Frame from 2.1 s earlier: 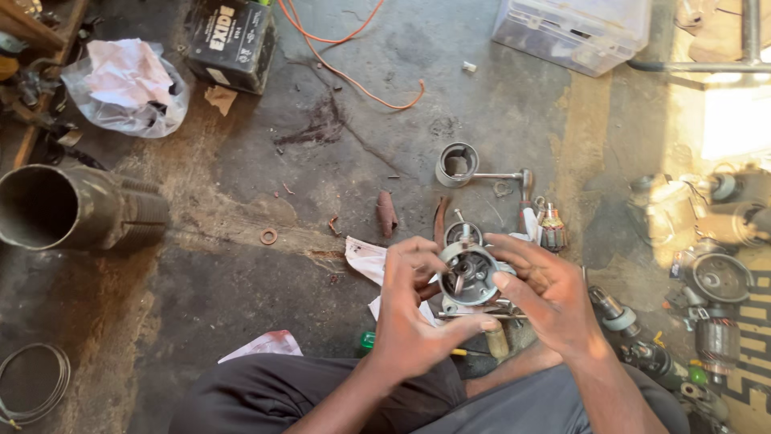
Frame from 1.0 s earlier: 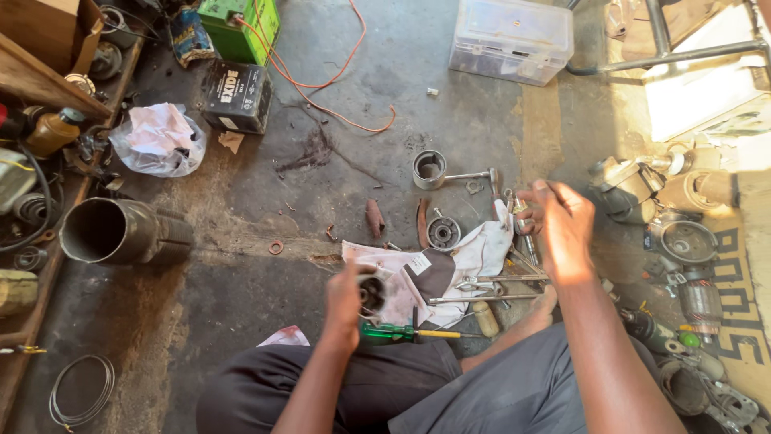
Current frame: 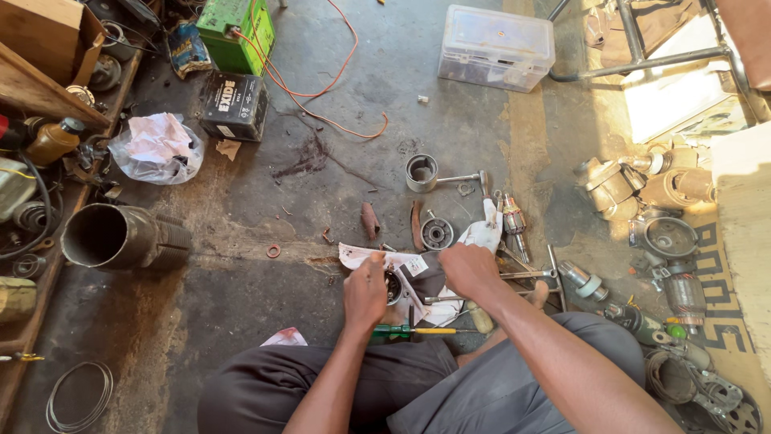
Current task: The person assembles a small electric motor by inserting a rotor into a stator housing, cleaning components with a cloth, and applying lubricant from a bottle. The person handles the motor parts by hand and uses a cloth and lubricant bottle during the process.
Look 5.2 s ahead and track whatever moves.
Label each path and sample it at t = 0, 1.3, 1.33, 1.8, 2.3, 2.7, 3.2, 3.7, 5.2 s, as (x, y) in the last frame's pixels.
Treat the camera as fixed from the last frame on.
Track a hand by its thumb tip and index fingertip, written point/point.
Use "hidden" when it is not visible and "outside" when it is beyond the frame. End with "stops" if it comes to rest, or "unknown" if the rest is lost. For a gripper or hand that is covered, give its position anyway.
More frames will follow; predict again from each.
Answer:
round aluminium motor end housing with brushes: (390, 287) (384, 287) (384, 287) (384, 287) (393, 302) hidden hidden hidden (397, 305)
left hand: (376, 253)/(382, 253) (426, 285)/(433, 266) (419, 284)/(428, 263) (386, 311)/(397, 253) (392, 320)/(397, 282) (406, 312)/(403, 289) (414, 313)/(415, 300) (417, 312)/(416, 297) (379, 244)/(387, 259)
right hand: (455, 274)/(451, 269) (457, 276)/(453, 270) (458, 276)/(452, 268) (445, 270)/(428, 259) (447, 238)/(448, 225) (419, 248)/(419, 234) (343, 277)/(340, 265) (339, 276)/(334, 268) (399, 252)/(396, 231)

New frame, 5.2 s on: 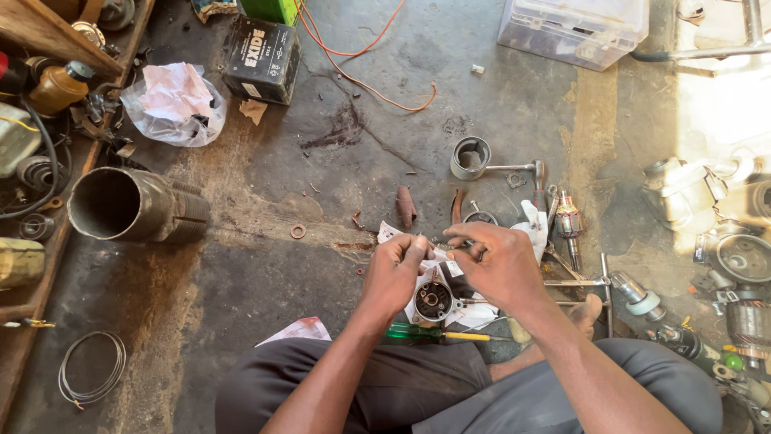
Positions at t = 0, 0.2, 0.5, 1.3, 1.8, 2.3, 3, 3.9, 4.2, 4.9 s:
round aluminium motor end housing with brushes: (434, 300) (434, 300) (434, 300) (434, 300) (434, 300) (434, 300) (434, 292) (452, 254) (447, 248) (446, 248)
left hand: (426, 240)/(431, 256) (404, 248)/(399, 252) (385, 282)/(386, 265) (354, 273)/(347, 261) outside outside (425, 323)/(435, 252) (458, 280)/(442, 215) (463, 270)/(424, 220) (464, 268)/(419, 224)
right hand: (450, 253)/(448, 229) (455, 248)/(454, 224) (455, 247)/(453, 227) (461, 239)/(459, 219) (458, 247)/(457, 225) (464, 243)/(463, 223) (469, 247)/(462, 232) (469, 244)/(465, 228) (457, 253)/(451, 237) (447, 252)/(444, 236)

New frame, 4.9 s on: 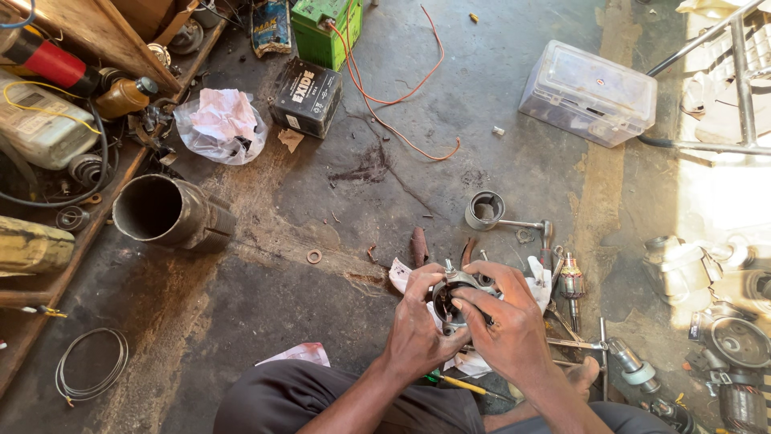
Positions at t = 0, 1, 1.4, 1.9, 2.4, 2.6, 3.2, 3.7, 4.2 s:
round aluminium motor end housing with brushes: (455, 300) (451, 294) (440, 281) (464, 281) (465, 283) (464, 284) (466, 284) (452, 282) (452, 281)
left hand: (472, 324)/(437, 275) (469, 314)/(427, 268) (461, 301)/(413, 254) (445, 291)/(446, 278) (452, 292)/(456, 278) (453, 290)/(451, 274) (452, 288)/(455, 268) (446, 293)/(440, 288) (447, 302)/(444, 288)
right hand: (459, 306)/(458, 290) (473, 311)/(459, 287) (458, 312)/(452, 271) (456, 315)/(464, 275) (462, 322)/(468, 276) (460, 322)/(467, 279) (462, 318)/(469, 276) (457, 325)/(455, 286) (460, 324)/(456, 285)

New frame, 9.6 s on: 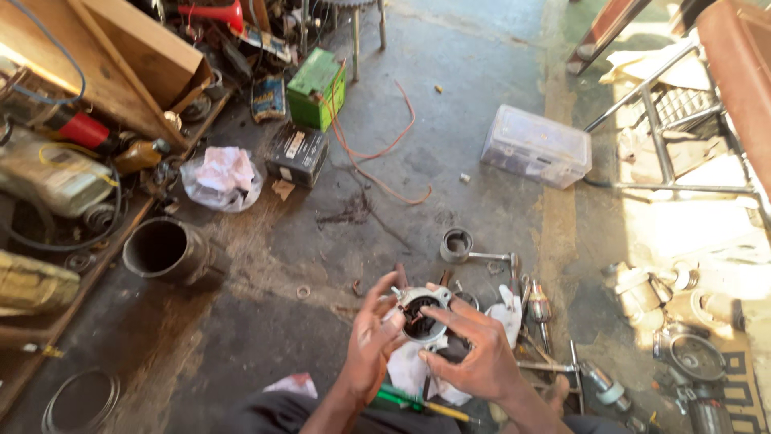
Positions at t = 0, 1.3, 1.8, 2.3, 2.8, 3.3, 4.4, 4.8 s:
round aluminium motor end housing with brushes: (422, 316) (422, 330) (420, 332) (419, 332) (421, 334) (420, 333) (420, 322) (427, 322)
left hand: (400, 314)/(395, 273) (396, 323)/(417, 302) (398, 324)/(418, 301) (396, 321)/(417, 303) (401, 326)/(417, 303) (399, 325)/(416, 302) (427, 349)/(399, 291) (430, 356)/(395, 293)
right hand: (427, 355)/(428, 305) (432, 348)/(421, 328) (432, 338)/(425, 326) (440, 342)/(425, 326) (435, 351)/(432, 335) (430, 356)/(429, 339) (428, 369)/(427, 322) (432, 364)/(430, 324)

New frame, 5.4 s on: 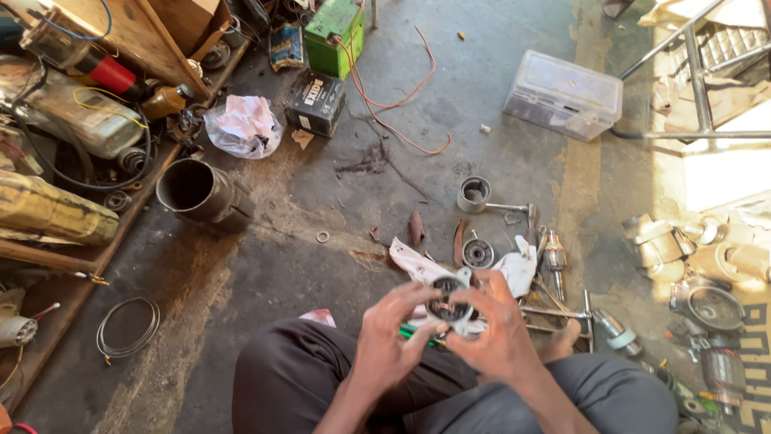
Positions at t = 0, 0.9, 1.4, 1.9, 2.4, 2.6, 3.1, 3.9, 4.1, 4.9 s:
round aluminium motor end housing with brushes: (449, 300) (458, 407) (455, 404) (451, 404) (450, 407) (449, 405) (448, 405) (446, 406) (447, 406) (455, 408)
left hand: (443, 325)/(436, 294) (452, 415)/(449, 405) (448, 410)/(448, 403) (442, 410)/(439, 404) (441, 414)/(440, 410) (440, 410)/(438, 409) (440, 413)/(442, 408) (432, 420)/(435, 414) (436, 422)/(438, 413) (443, 425)/(447, 416)
right hand: (450, 333)/(453, 298) outside/(464, 407) outside/(462, 405) outside/(459, 409) outside/(458, 411) outside/(457, 410) outside/(457, 406) outside/(465, 406) outside/(459, 401) outside/(463, 400)

